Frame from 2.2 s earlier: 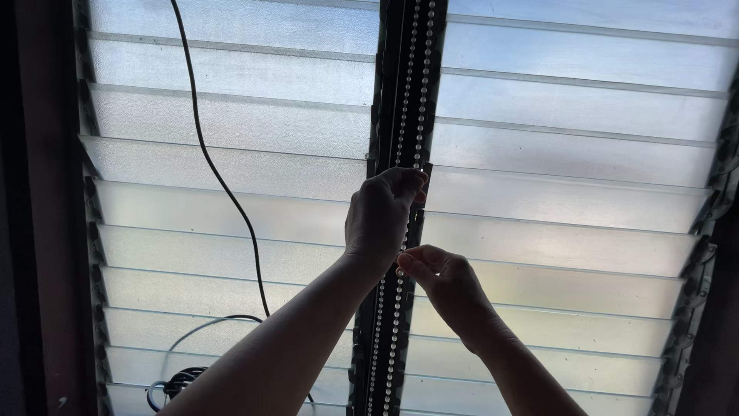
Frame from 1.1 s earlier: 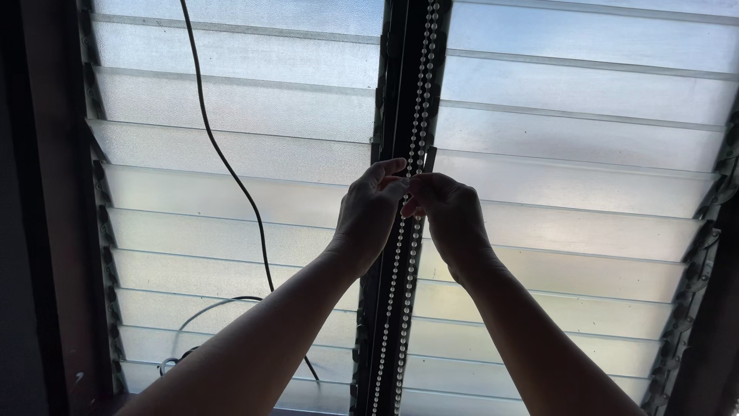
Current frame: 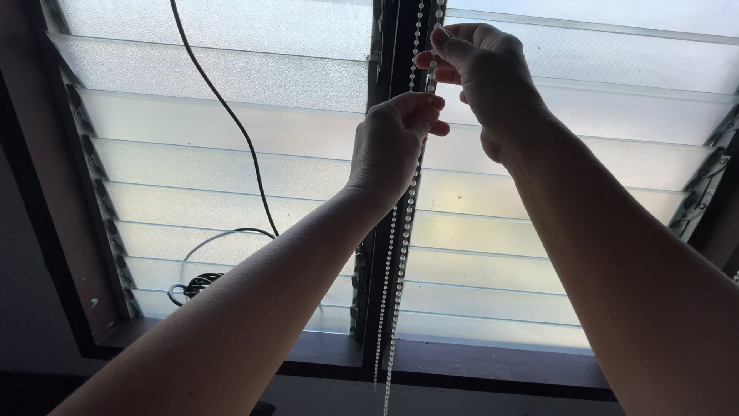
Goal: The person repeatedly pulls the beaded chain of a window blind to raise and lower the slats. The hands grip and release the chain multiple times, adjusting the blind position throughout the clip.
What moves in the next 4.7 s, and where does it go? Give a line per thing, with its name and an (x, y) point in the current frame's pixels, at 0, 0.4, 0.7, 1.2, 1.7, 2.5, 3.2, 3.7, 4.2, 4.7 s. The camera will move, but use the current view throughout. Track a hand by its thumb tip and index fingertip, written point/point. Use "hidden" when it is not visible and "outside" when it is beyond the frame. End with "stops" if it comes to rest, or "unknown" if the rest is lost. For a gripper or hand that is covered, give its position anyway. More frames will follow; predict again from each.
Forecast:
white beaded chain loop: (410, 208) (407, 219) (403, 237) (364, 238) (329, 236) (367, 245) (359, 239) (347, 232) (365, 250) (372, 237)
left hand: (434, 106)/(439, 104) (428, 152)/(432, 150) (417, 147)/(419, 132) (360, 60)/(377, 74) (347, 51)/(351, 66) (377, 193)/(383, 195) (352, 96)/(366, 92) (361, 99)/(377, 108) (379, 193)/(391, 201) (375, 180)/(383, 177)
right hand: (441, 37)/(434, 40) (428, 37)/(414, 50) (423, 66)/(409, 79) (364, 101)/(351, 112) (355, 66)/(357, 91) (371, 34)/(356, 69) (356, 157)/(343, 167) (358, 138)/(365, 134) (378, 50)/(378, 44) (377, 59)/(368, 72)

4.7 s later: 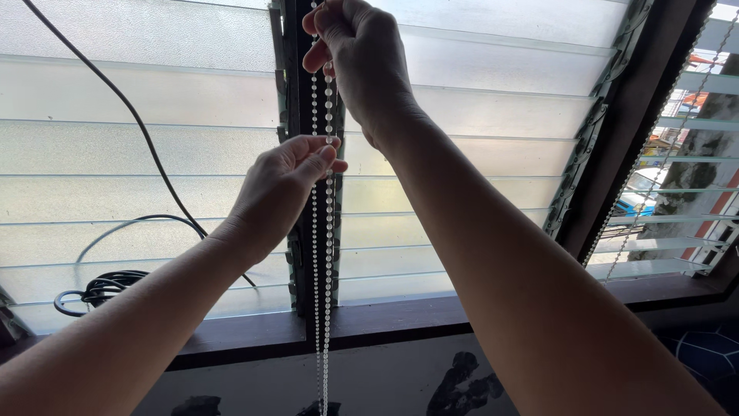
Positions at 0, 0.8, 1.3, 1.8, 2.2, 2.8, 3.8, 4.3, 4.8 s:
white beaded chain loop: (329, 208) (308, 213) (320, 217) (329, 239) (338, 216) (323, 224) (340, 240) (332, 235) (315, 232)
left hand: (328, 147)/(334, 145) (305, 18)/(318, 33) (332, 124)/(341, 134) (342, 190)/(349, 196) (338, 149)/(334, 106) (327, 65)/(340, 74) (354, 184)/(360, 191) (318, 76)/(328, 95) (306, 56)/(310, 86)
right hand: (320, 11)/(310, 27) (298, 147)/(293, 158) (321, 13)/(316, 22) (326, 11)/(318, 39) (337, 66)/(320, 84) (314, 156)/(303, 172) unknown

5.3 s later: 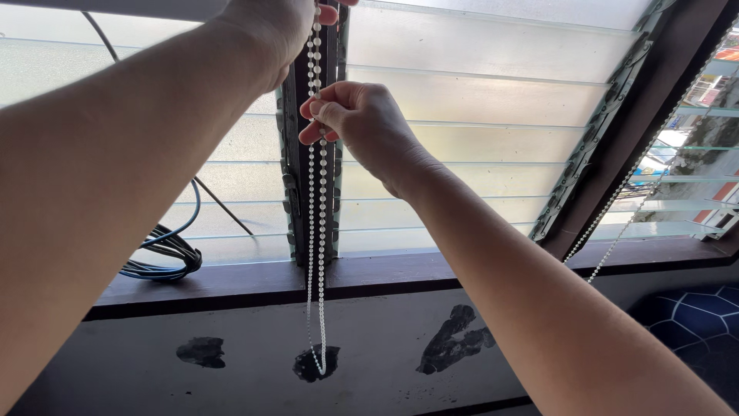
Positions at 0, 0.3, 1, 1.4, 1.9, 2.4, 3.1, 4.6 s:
white beaded chain loop: (322, 191) (314, 193) (341, 198) (334, 202) (325, 197) (328, 197) (343, 205) (341, 216)
gray and white striped roller blind: (110, 7) (104, 11) (136, 43) (111, 49) (111, 57) (134, 71) (121, 81) (120, 114)
left hand: outside/(327, 20) outside/(348, 11) (351, 144)/(357, 141) (316, 24)/(334, 46) (336, 9)/(334, 36) (349, 58)/(359, 74) (347, 131)/(354, 113) (353, 146)/(360, 160)
right hand: (314, 100)/(307, 107) (337, 29)/(333, 29) unknown

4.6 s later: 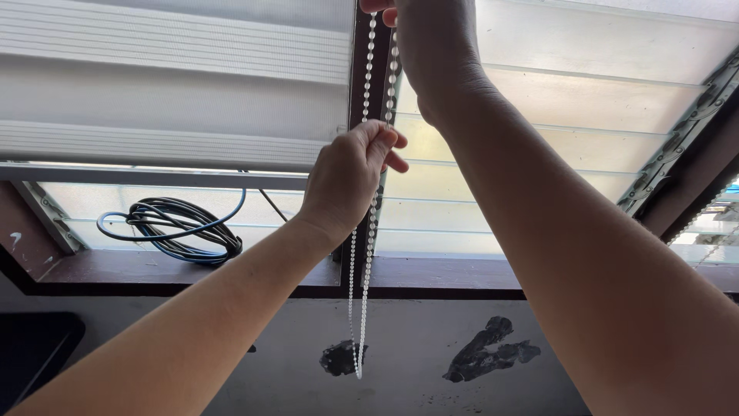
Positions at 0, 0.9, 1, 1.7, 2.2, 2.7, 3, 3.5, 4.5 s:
white beaded chain loop: (375, 202) (366, 211) (367, 211) (359, 208) (370, 200) (363, 208) (365, 211) (367, 194) (368, 188)
gray and white striped roller blind: (173, 90) (172, 113) (175, 113) (170, 117) (173, 130) (168, 137) (175, 138) (164, 142) (165, 125)
left hand: (393, 131)/(399, 146) (395, 17)/(404, 26) (397, 22)/(407, 31) (382, 125)/(391, 134) (370, 163)/(369, 128) (389, 12)/(395, 29) (395, 22)/(409, 32) (389, 69)/(399, 81) (410, 14)/(419, 10)
right hand: outside/(372, 3) (360, 157)/(351, 170) (358, 163)/(349, 177) (381, 19)/(389, 25) (388, 26)/(374, 39) (356, 173)/(349, 179) (363, 182)/(362, 181) (379, 99)/(386, 84) (365, 205)/(356, 213)

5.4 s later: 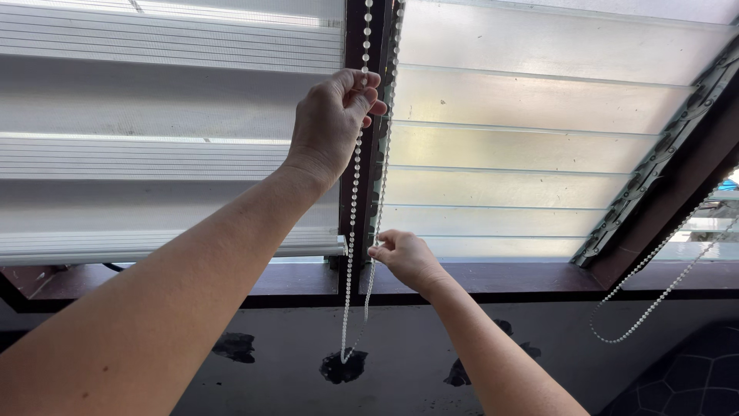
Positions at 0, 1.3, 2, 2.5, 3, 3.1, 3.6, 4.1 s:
white beaded chain loop: (356, 191) (337, 212) (388, 185) (400, 191) (409, 192) (415, 194) (416, 211) (376, 197)
gray and white striped roller blind: (167, 133) (154, 135) (192, 123) (171, 110) (168, 109) (171, 110) (176, 112) (167, 118)
left hand: (373, 89)/(377, 83) (315, 208)/(337, 177) (367, 131)/(372, 139) (362, 189)/(369, 198) (361, 191)/(368, 205) (366, 202)/(373, 216) (360, 211)/(367, 223) (354, 89)/(367, 78)
right hand: (370, 246)/(378, 240) (342, 208)/(334, 185) (386, 198)/(364, 199) (404, 163)/(374, 174) (412, 160)/(383, 174) (422, 150)/(390, 163) (417, 163)/(395, 180) (371, 249)/(359, 263)

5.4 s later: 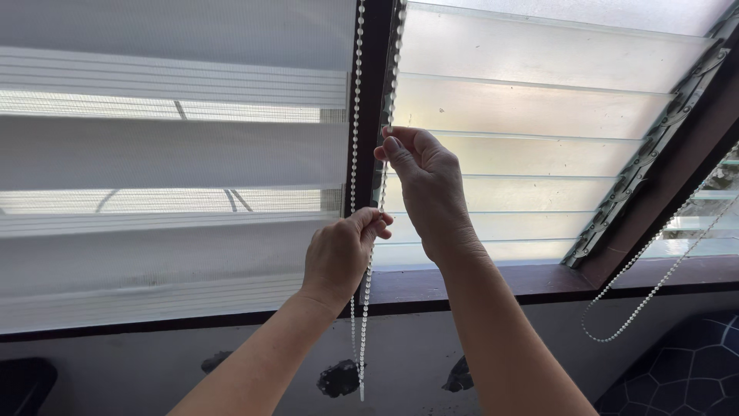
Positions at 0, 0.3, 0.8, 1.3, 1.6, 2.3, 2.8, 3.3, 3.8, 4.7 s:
white beaded chain loop: (381, 202) (385, 205) (377, 207) (371, 205) (370, 205) (363, 200) (358, 101) (358, 101) (358, 101) hidden
gray and white striped roller blind: (171, 159) (170, 163) (181, 171) (183, 170) (175, 172) (175, 172) (175, 172) (175, 172) (175, 172) hidden
left hand: (384, 225)/(384, 222) (379, 244)/(384, 238) (385, 130)/(394, 123) (376, 155)/(386, 157) (376, 151)/(387, 154) (372, 156)/(379, 152) (384, 175)/(402, 119) (426, 190)/(412, 117) (520, 174)/(525, 106) (699, 28)/outside
right hand: (391, 139)/(382, 137) (387, 171)/(375, 178) (372, 222)/(364, 228) (370, 231)/(364, 237) (396, 185)/(384, 186) (384, 154)/(372, 151) (394, 152)/(385, 141) (418, 155)/(407, 137) (515, 135)/(499, 130) outside

